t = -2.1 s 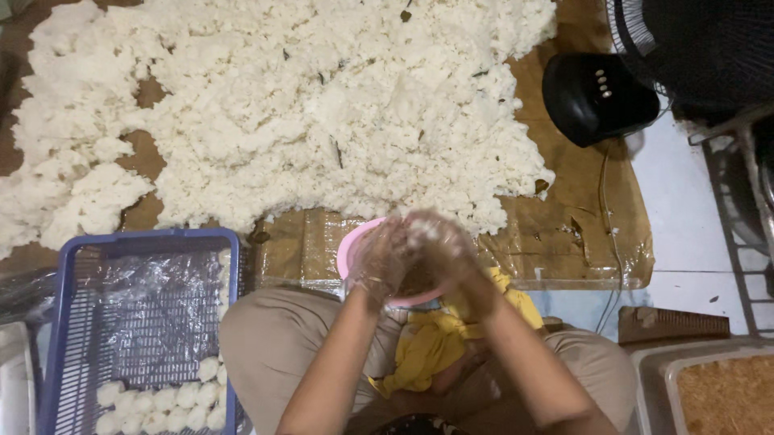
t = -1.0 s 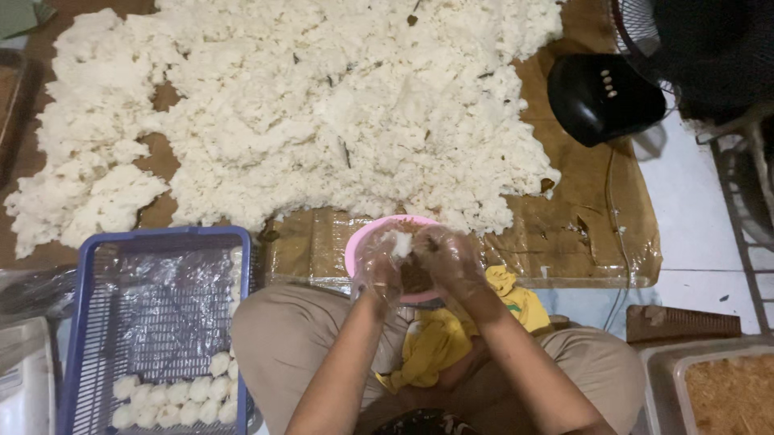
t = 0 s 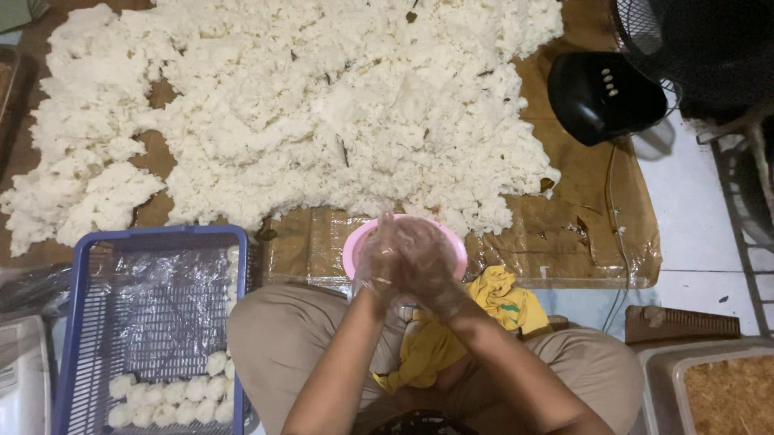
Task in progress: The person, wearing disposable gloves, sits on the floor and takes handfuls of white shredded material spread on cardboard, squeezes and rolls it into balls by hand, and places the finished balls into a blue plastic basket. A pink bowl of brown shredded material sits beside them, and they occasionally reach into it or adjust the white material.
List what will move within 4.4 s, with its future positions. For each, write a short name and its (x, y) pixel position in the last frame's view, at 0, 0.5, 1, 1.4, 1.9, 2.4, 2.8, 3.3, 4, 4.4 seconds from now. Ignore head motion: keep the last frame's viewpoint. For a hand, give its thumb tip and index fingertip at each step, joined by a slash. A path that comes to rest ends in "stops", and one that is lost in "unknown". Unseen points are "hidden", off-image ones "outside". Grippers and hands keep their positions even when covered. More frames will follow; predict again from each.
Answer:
white rice ball: (400, 247) (421, 229) (414, 242) (408, 242) (203, 263) (197, 364) stops
white rice ball: hidden hidden hidden hidden hidden hidden (491, 219) (453, 215) (382, 239) (395, 239)
left hand: (397, 224)/(412, 229) (405, 236)/(406, 221) (413, 218)/(415, 224) (411, 220)/(415, 219) (224, 239)/(218, 237) (224, 340)/(218, 343) (299, 216)/(288, 205) (393, 218)/(392, 213) (384, 229)/(381, 221) (389, 236)/(389, 223)
right hand: (390, 250)/(388, 237) (428, 219)/(413, 214) (411, 244)/(406, 238) (412, 242)/(406, 236) (477, 225)/(489, 209) (488, 228)/(496, 218) (474, 223)/(481, 218) (437, 219)/(434, 224) (406, 261)/(406, 241) (414, 243)/(414, 242)

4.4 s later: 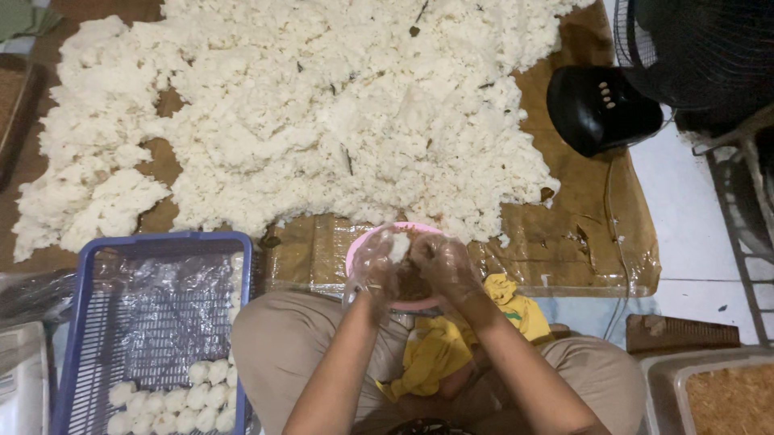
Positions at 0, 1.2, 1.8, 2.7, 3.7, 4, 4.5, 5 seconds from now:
white rice ball: (398, 247) (407, 249) (408, 245) (409, 251) (167, 338) (183, 376) stops
left hand: (392, 243)/(392, 230) (383, 226)/(404, 231) (400, 215)/(403, 221) (420, 269)/(418, 246) (197, 303)/(167, 316) (382, 242)/(381, 224) (478, 201)/(472, 199) (470, 206)/(461, 198)
right hand: (417, 250)/(417, 249) (405, 240)/(396, 224) (409, 247)/(401, 238) (458, 246)/(456, 234) (478, 236)/(481, 223) (486, 239)/(483, 232) (498, 208)/(499, 189) (504, 213)/(503, 206)

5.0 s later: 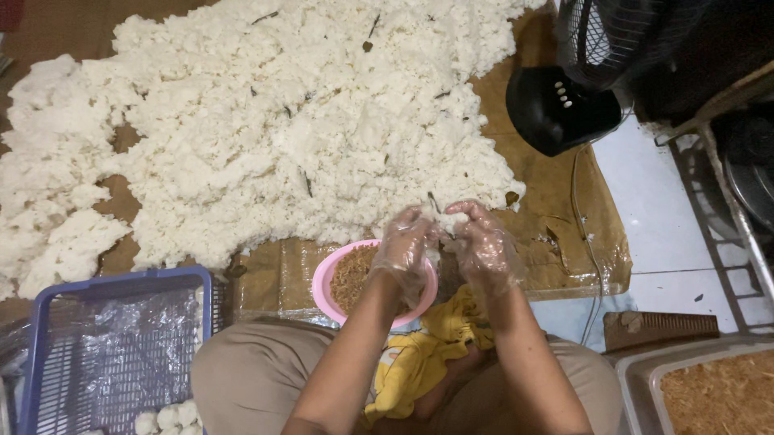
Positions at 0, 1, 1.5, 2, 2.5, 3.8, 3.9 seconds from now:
dark green leaf strip: (434, 203) (386, 233) (375, 207) (490, 193) hidden hidden hidden
clear plastic glove: hidden hidden hidden hidden (361, 312) (360, 330) (360, 329)
left hand: (428, 221)/(421, 211) (365, 236)/(372, 229) (350, 230)/(355, 234) (351, 250)/(356, 248) (355, 258)/(403, 265) (357, 277)/(395, 289) (357, 282)/(389, 292)
right hand: (459, 226)/(456, 219) (394, 241)/(397, 236) (408, 205)/(397, 196) (482, 211)/(479, 209) (414, 262)/(406, 256) (396, 294)/(391, 285) (389, 289)/(387, 284)

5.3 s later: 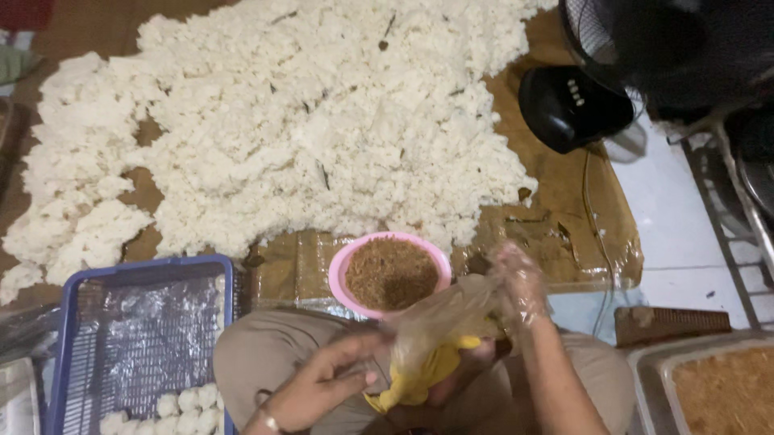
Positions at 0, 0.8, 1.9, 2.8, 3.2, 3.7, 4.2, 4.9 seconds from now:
clear plastic glove: (441, 320) (392, 345) (399, 330) (384, 329) (403, 321) (416, 294) (425, 292) (428, 283)
right hand: (503, 255)/(497, 255) (447, 264)/(441, 277) (455, 258)/(444, 271) (438, 254)/(430, 258) (443, 254)/(436, 261) (442, 255)/(436, 248) (459, 252)/(450, 259) (472, 239)/(463, 253)

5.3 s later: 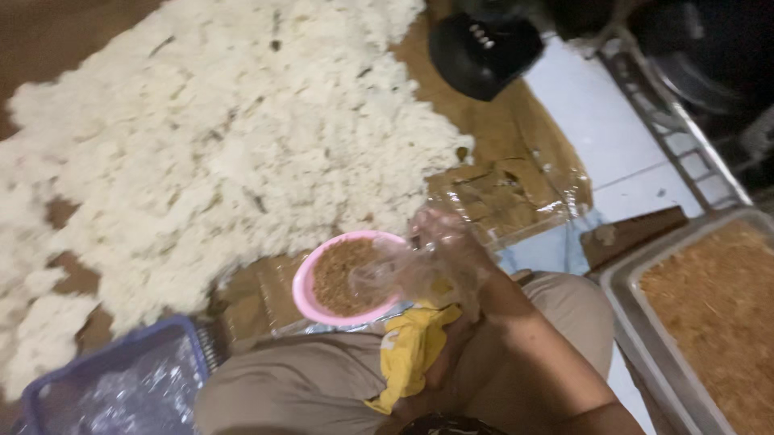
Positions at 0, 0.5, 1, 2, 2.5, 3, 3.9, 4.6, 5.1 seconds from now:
clear plastic glove: (397, 273) (385, 261) (389, 271) (349, 250) (314, 261) (287, 301) hidden hidden hidden
white rice ball: hidden hidden hidden hidden hidden hidden (420, 204) (372, 236) (312, 265)
right hand: (420, 220)/(415, 232) (444, 202)/(437, 212) (440, 207)/(436, 205) (355, 305)/(346, 286) (349, 330)/(338, 310) (347, 348)/(331, 325) (412, 230)/(411, 204) (375, 248)/(361, 237) (332, 259)/(331, 238)

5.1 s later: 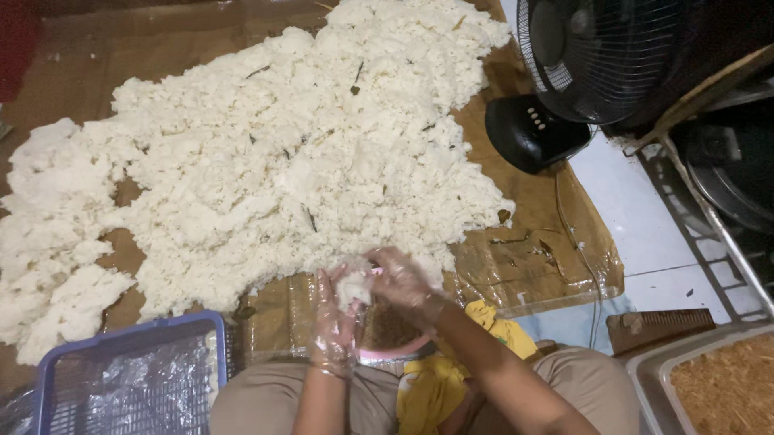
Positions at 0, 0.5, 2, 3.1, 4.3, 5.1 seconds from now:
white rice ball: (353, 288) (340, 292) (374, 293) (359, 292) (382, 301) (376, 271)
left hand: (354, 285)/(334, 258) (341, 289)/(349, 282) (362, 281)/(365, 275) (360, 287)/(364, 278) (361, 270)/(389, 273) (369, 276)/(371, 268)
right hand: (375, 286)/(376, 267) (377, 295)/(372, 288) (394, 274)/(381, 266) (406, 322)/(400, 313) (372, 312)/(366, 293) (384, 274)/(382, 254)

